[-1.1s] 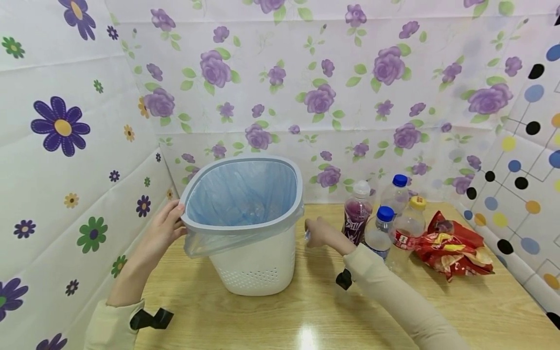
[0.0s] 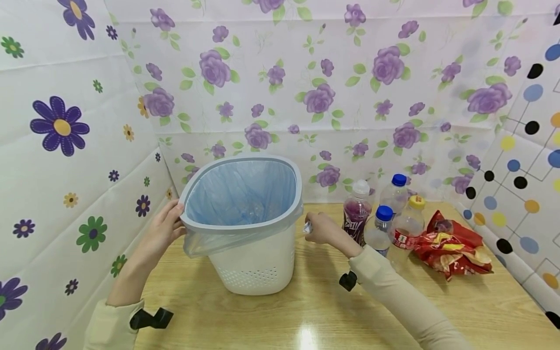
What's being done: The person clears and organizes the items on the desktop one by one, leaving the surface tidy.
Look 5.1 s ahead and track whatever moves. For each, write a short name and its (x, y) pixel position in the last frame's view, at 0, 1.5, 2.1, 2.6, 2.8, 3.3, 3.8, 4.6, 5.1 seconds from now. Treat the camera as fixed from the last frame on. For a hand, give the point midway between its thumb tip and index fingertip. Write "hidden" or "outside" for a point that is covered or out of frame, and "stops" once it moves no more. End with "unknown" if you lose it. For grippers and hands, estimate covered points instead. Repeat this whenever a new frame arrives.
crumpled white paper ball: (307, 227) (311, 212) (311, 204) (315, 196) (318, 190) (322, 175) (311, 166) (277, 175) hidden
right hand: (304, 229) (307, 213) (306, 203) (310, 194) (313, 188) (316, 173) (306, 164) (272, 168) (289, 171)

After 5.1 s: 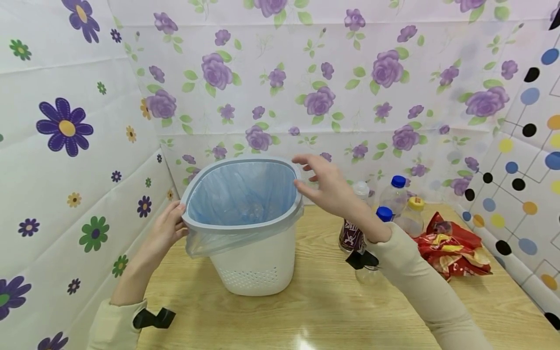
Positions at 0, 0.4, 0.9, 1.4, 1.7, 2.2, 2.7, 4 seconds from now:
clear Pepsi bottle with blue cap: (384, 217) (384, 217) (384, 217) (384, 217) (375, 245) (373, 245) (368, 240) (352, 201)
right hand: (290, 171) (326, 178) (355, 194) (369, 210) (371, 220) (369, 224) (366, 219) (363, 189)

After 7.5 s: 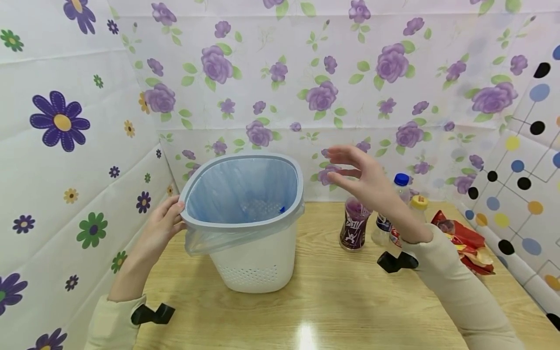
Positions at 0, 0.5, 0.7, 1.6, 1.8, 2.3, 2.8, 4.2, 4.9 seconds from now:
purple drink bottle with white cap: (356, 219) (356, 219) (356, 219) (356, 216) (356, 216) (354, 216) (351, 214) (346, 200) (344, 187)
right hand: (323, 162) (344, 172) (350, 178) (357, 186) (355, 188) (352, 189) (351, 185) (348, 170) (352, 162)

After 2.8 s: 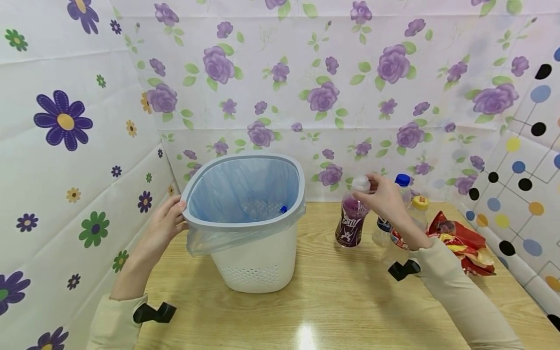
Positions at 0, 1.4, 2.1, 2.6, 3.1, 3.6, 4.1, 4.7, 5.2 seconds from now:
purple drink bottle with white cap: (353, 214) (348, 200) (346, 187) (344, 179) (340, 165) (337, 147) (330, 142) (298, 171) (221, 207)
right hand: (352, 185) (350, 171) (353, 162) (355, 154) (358, 145) (357, 134) (360, 129) (325, 145) (320, 155)

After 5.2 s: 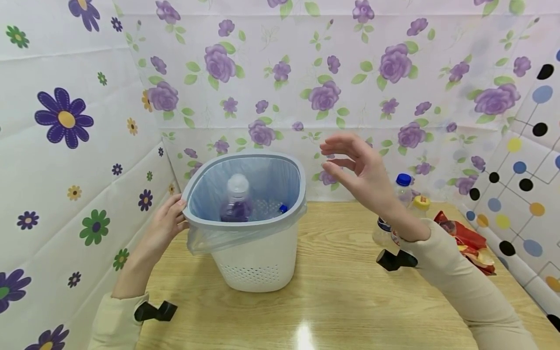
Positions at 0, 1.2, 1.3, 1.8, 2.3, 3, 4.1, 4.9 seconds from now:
clear Coca-Cola bottle with yellow cap: (416, 214) (416, 214) (416, 214) (416, 214) (416, 214) (405, 235) (393, 214) (388, 198)
right hand: (322, 155) (378, 161) (382, 164) (389, 180) (397, 195) (393, 217) (393, 198) (392, 185)

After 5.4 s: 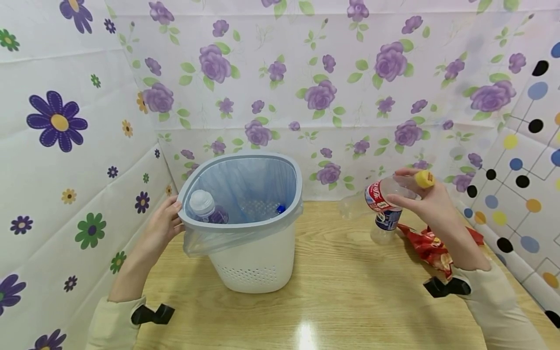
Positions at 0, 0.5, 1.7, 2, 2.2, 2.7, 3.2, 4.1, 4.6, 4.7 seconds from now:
clear Coca-Cola bottle with yellow cap: (382, 195) (380, 191) (375, 155) (365, 150) (354, 149) (312, 167) (248, 219) stops
right hand: (386, 184) (386, 179) (386, 145) (378, 139) (367, 138) (318, 152) (321, 158) (361, 163) (383, 160) (387, 158)

